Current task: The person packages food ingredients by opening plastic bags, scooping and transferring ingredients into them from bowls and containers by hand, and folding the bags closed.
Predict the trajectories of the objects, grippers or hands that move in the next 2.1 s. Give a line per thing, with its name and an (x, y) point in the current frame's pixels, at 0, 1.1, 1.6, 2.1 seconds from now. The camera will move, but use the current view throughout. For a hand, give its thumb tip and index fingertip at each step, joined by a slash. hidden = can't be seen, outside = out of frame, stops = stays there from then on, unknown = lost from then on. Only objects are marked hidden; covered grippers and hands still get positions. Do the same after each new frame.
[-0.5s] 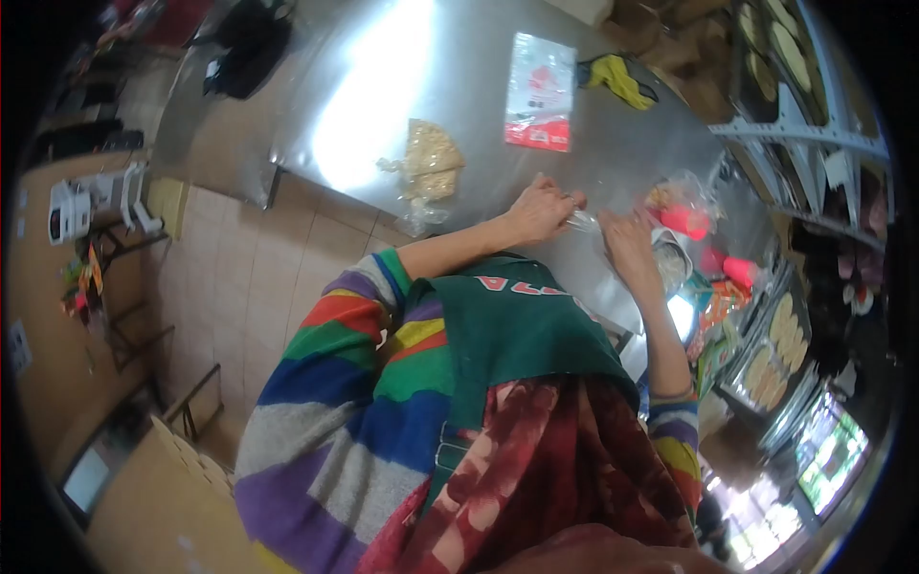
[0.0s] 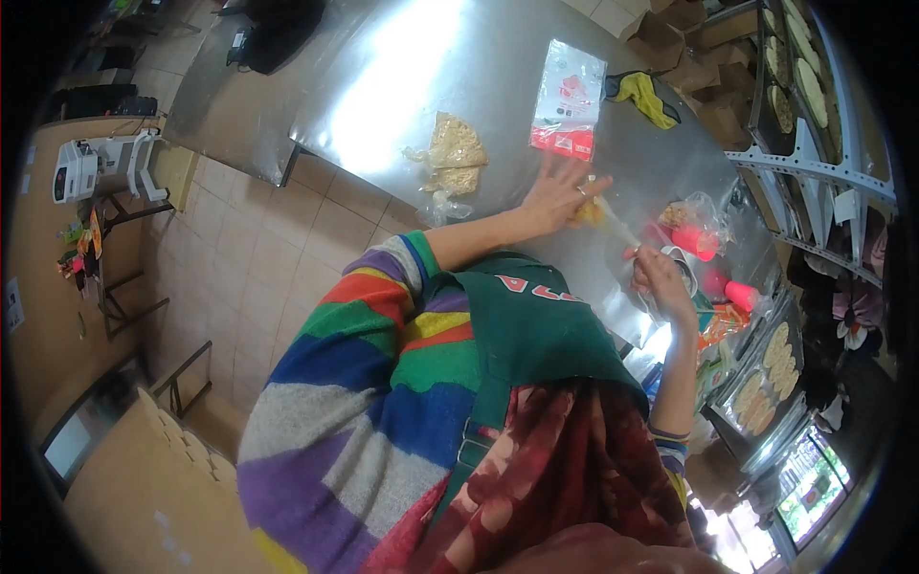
small clear plastic bag with yellow filling: (590, 214) (605, 273) (617, 201) (612, 229)
left hand: (578, 214)/(601, 183) (594, 259)/(593, 244) (607, 211)/(608, 224) (603, 243)/(599, 238)
right hand: (644, 246)/(625, 257) (633, 230)/(623, 231) (617, 220)/(616, 209) (622, 243)/(632, 223)

